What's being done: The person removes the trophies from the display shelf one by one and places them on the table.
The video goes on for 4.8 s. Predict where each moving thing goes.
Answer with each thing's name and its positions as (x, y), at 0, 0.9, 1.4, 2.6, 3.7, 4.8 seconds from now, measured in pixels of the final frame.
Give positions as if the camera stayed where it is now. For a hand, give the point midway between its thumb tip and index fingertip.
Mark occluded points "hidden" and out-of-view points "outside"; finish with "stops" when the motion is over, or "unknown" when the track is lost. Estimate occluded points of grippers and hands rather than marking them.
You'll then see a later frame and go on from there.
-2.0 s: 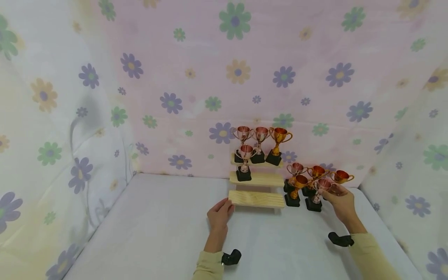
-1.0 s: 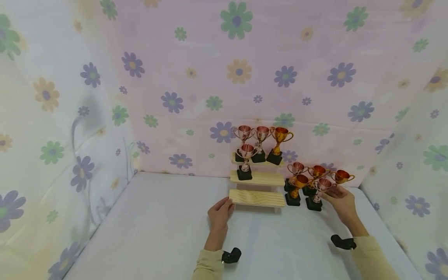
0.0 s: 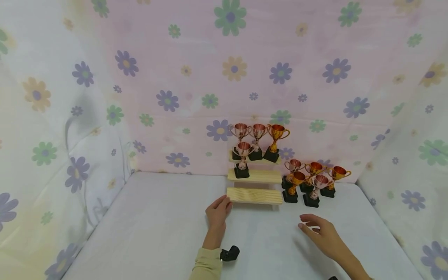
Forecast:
rose-gold trophy with black base: (243, 159) (243, 159) (243, 159) (243, 160) (261, 193) (343, 215)
right hand: (294, 219) (254, 164) (244, 154) (237, 148) (256, 189) (341, 208)

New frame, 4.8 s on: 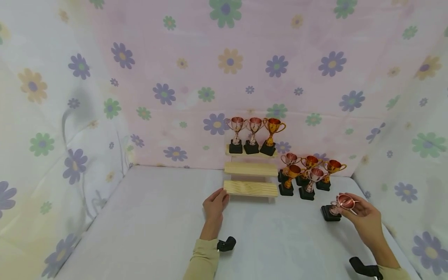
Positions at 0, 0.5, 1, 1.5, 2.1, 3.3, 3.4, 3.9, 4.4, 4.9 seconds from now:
rose-gold trophy with black base: (338, 208) (334, 193) (333, 190) stops
left hand: (221, 190) (221, 190) (221, 191) (220, 190) (220, 190) (215, 186) (213, 183) (220, 140) (229, 125) (234, 123)
right hand: (336, 201) (331, 184) (331, 181) (332, 181) (331, 180) (332, 208) (323, 212) (274, 200) (273, 192) (273, 193)

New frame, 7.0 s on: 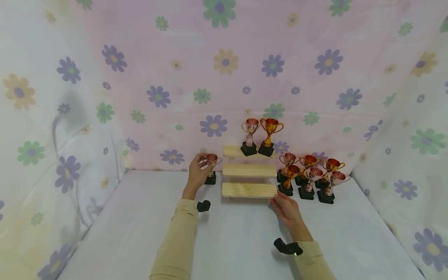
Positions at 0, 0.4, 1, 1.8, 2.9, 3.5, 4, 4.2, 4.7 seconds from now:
rose-gold trophy with black base: (250, 137) (250, 137) (250, 137) (250, 137) (252, 137) (251, 137) (246, 144) (239, 149) (222, 165)
left hand: (208, 159) (207, 158) (207, 157) (202, 150) (247, 126) (248, 126) (242, 132) (234, 137) (214, 155)

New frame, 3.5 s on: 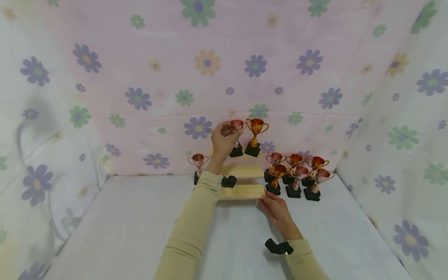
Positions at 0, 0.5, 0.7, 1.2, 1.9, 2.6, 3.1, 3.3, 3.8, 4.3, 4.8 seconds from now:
rose-gold trophy with black base: (237, 138) (231, 145) (224, 151) (206, 168) (179, 180) (179, 172) stops
left hand: (233, 127) (227, 133) (219, 139) (198, 158) (176, 172) (173, 163) (173, 162) (173, 163) (165, 164) (181, 149) (229, 143)

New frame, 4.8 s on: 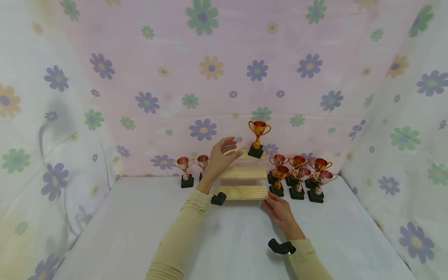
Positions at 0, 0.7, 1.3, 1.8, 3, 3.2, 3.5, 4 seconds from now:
gold trophy with black base: (258, 140) (258, 140) (258, 142) (256, 146) (200, 183) (185, 187) (171, 184) hidden
left hand: (233, 144) (248, 128) (256, 128) (256, 135) (192, 175) (178, 179) (164, 176) unknown

